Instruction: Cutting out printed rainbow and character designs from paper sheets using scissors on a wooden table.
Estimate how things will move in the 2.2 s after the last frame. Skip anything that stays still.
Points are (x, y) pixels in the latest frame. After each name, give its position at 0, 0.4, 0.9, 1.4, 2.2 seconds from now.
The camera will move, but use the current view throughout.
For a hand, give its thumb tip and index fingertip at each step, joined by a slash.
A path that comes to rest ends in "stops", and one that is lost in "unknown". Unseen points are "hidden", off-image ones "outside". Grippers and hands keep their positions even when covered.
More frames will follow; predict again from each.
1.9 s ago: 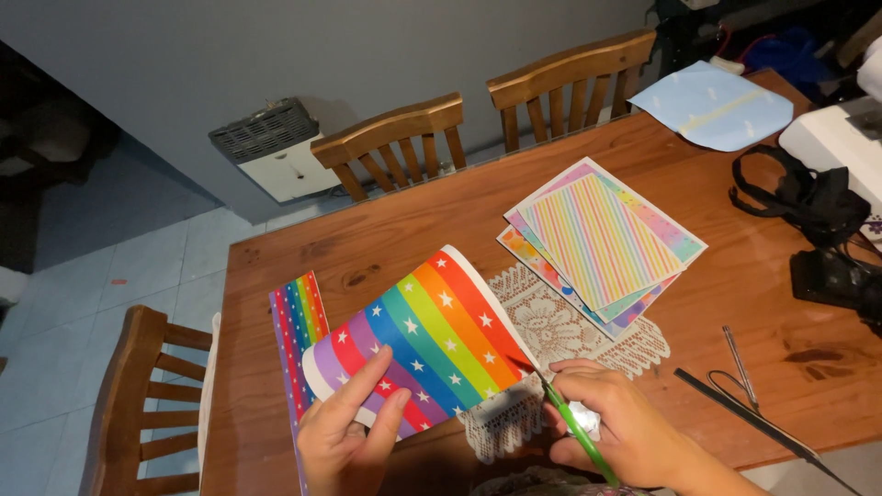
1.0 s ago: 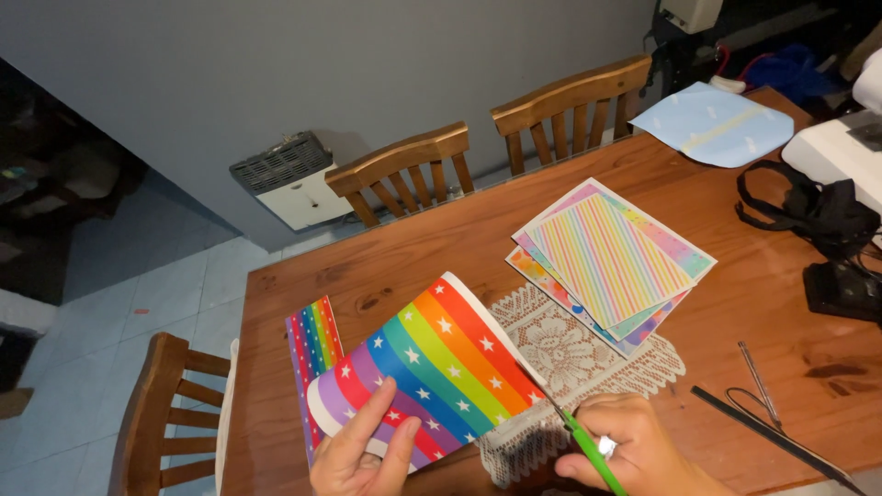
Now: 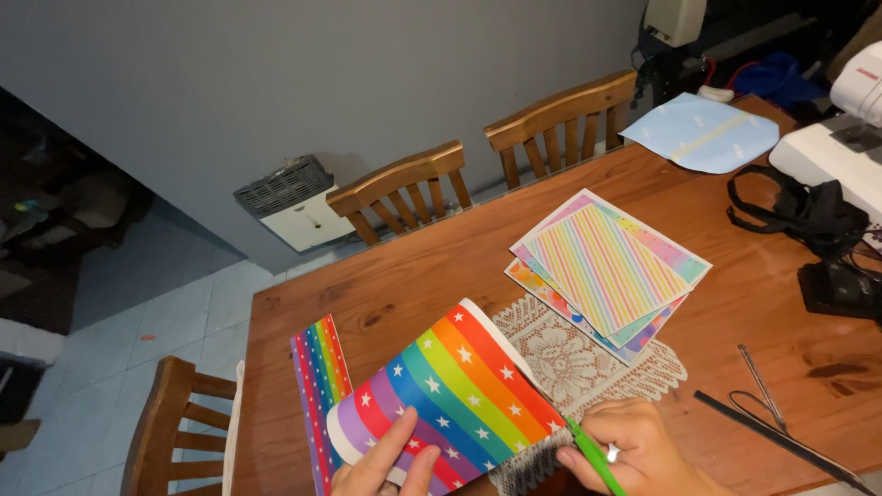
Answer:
wide rainbow star sheet: (444, 400) (456, 404) (467, 412) (480, 417) (512, 431)
green-handled scissors: (576, 433) (579, 432) (584, 434) (589, 436) (602, 445)
left hand: (430, 453)/(409, 416) (443, 460)/(424, 421) (453, 470)/(436, 428) (461, 475)/(443, 432) (454, 395)/(451, 343)
right hand: (557, 453)/(608, 458) (560, 452)/(605, 460) (568, 443)/(618, 458) (574, 448)/(615, 459) (601, 462)/(624, 463)

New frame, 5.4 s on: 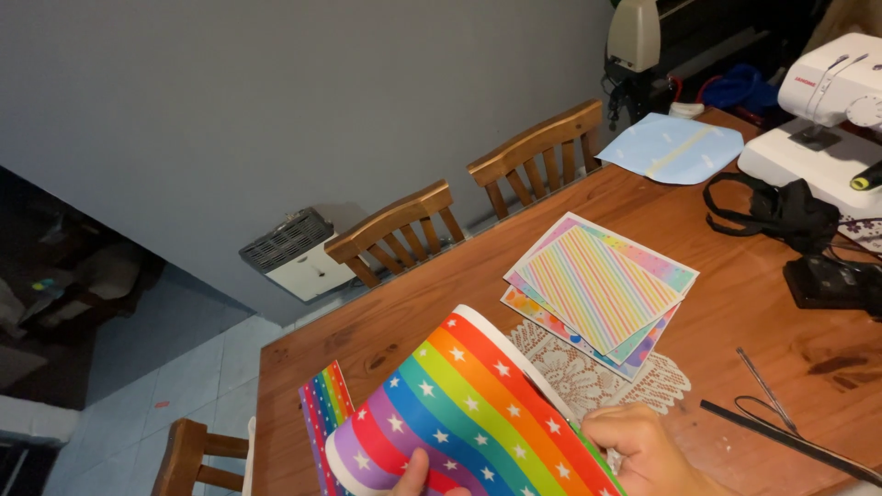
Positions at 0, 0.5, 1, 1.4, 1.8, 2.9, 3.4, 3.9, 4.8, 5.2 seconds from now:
wide rainbow star sheet: hidden hidden (488, 415) (441, 391) (416, 386) (433, 391) (444, 393) (456, 395) (417, 370) (392, 354)
right hand: (578, 461)/(623, 458) (573, 471)/(604, 465) (586, 468)/(614, 461) (588, 465)/(624, 457) (589, 470)/(622, 451) (568, 454)/(609, 447) (566, 460)/(593, 446) (572, 450)/(608, 445) (590, 448)/(608, 441) (574, 441)/(608, 439)

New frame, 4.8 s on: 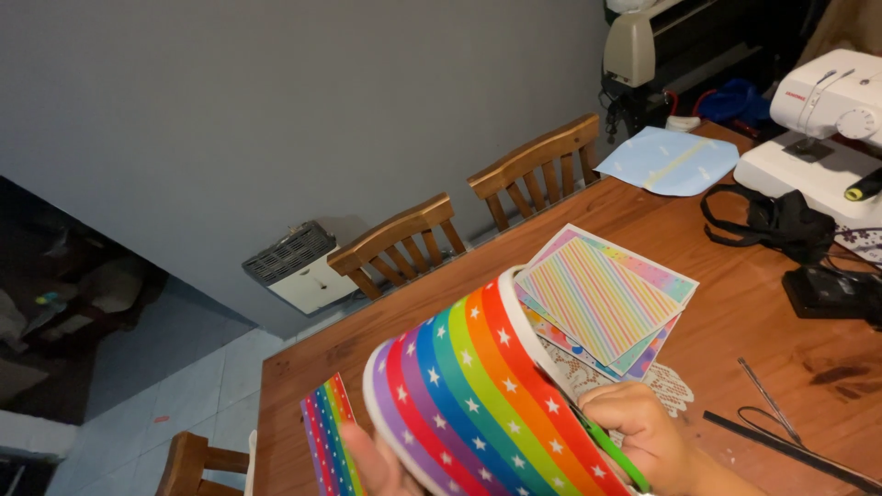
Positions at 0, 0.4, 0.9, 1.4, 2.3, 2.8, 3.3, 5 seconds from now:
wide rainbow star sheet: (420, 376) (395, 359) (330, 360) (344, 375) (382, 374) (394, 374) (412, 375) hidden
right hand: (589, 450)/(608, 445) (574, 444)/(608, 444) (569, 454)/(611, 443) (558, 440)/(608, 445) (559, 452)/(590, 450) (561, 456)/(594, 448) (563, 453)/(586, 447) (573, 439)/(612, 444)

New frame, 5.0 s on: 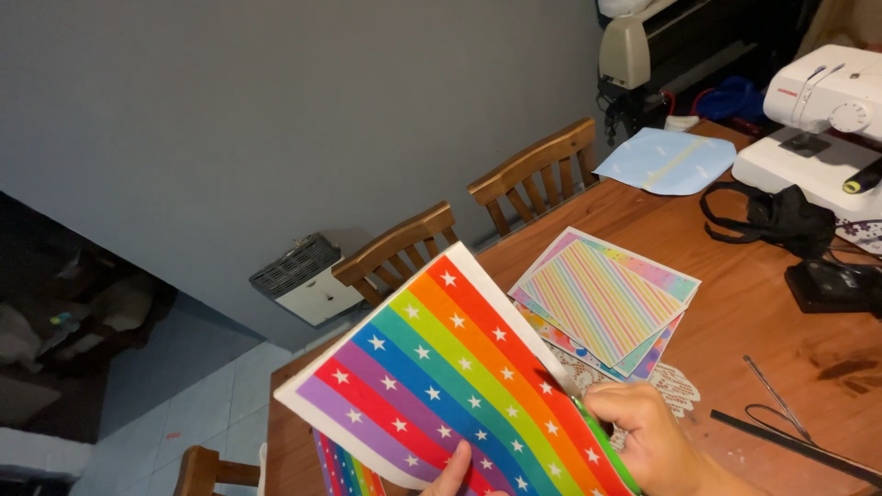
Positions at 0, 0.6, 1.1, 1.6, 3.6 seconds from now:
wide rainbow star sheet: hidden hidden (465, 423) (470, 425) (512, 437)
right hand: (571, 439)/(610, 442) (578, 435)/(621, 442) (567, 465)/(596, 453) (576, 464)/(599, 450) (586, 443)/(624, 438)

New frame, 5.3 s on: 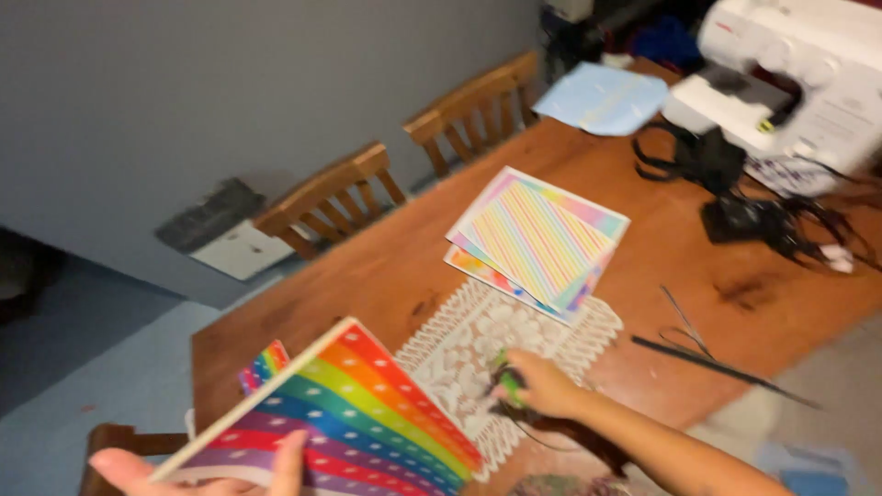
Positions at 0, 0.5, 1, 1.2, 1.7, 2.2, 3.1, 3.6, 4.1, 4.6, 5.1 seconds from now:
wide rainbow star sheet: (351, 424) (359, 409) (367, 395) (486, 424) (459, 361) (379, 348) (347, 341) (344, 334) (341, 343) (350, 353) (359, 358)
green-handled scissors: (504, 382) (610, 380) (732, 413) (648, 349) (525, 331) (506, 373) (493, 384) (493, 383) (497, 378) (503, 376) (506, 376)
curled black and white border trimming: (549, 441) (633, 419) (663, 485) hidden hidden hidden hidden hidden hidden hidden hidden
right hand: (491, 394)/(494, 377) (621, 397)/(622, 370) (729, 432)/(753, 415) (622, 389)/(593, 348) (477, 366)/(477, 336) (493, 418)/(482, 379) (481, 430)/(510, 412) (482, 428)/(512, 408) (489, 425)/(526, 401) (486, 415)/(529, 403) (488, 404)/(523, 406)

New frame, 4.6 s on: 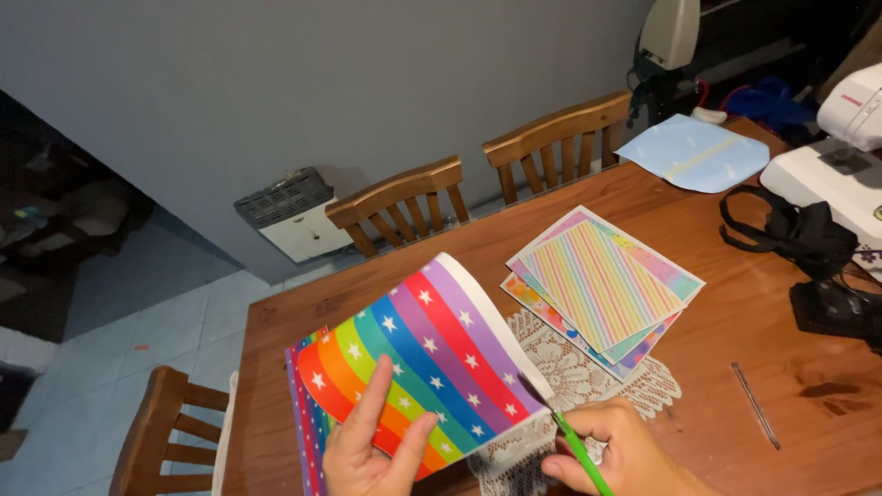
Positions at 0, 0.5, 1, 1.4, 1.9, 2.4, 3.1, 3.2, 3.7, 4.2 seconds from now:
wide rainbow star sheet: (420, 365) (426, 371) (437, 377) (447, 382) (461, 388) (474, 398) (494, 411) (504, 409) (438, 361) (445, 379)
green-handled scissors: (562, 424) (566, 425) (567, 426) (571, 427) (576, 429) (584, 434) (589, 443) (579, 436) (592, 440) (587, 436)
left hand: (433, 417)/(383, 363) (437, 423)/(387, 370) (449, 434)/(399, 379) (455, 438)/(405, 383) (464, 451)/(419, 390) (472, 461)/(433, 398) (475, 403)/(432, 338) (439, 381)/(413, 311) (460, 438)/(385, 369) (455, 438)/(371, 380)
right hand: (539, 460)/(586, 460) (543, 450)/(579, 461) (542, 443)/(583, 459) (553, 443)/(587, 461) (557, 452)/(574, 458) (557, 464)/(551, 452) (580, 462)/(611, 465) (564, 460)/(607, 465) (561, 473)/(555, 455) (563, 464)/(589, 463)

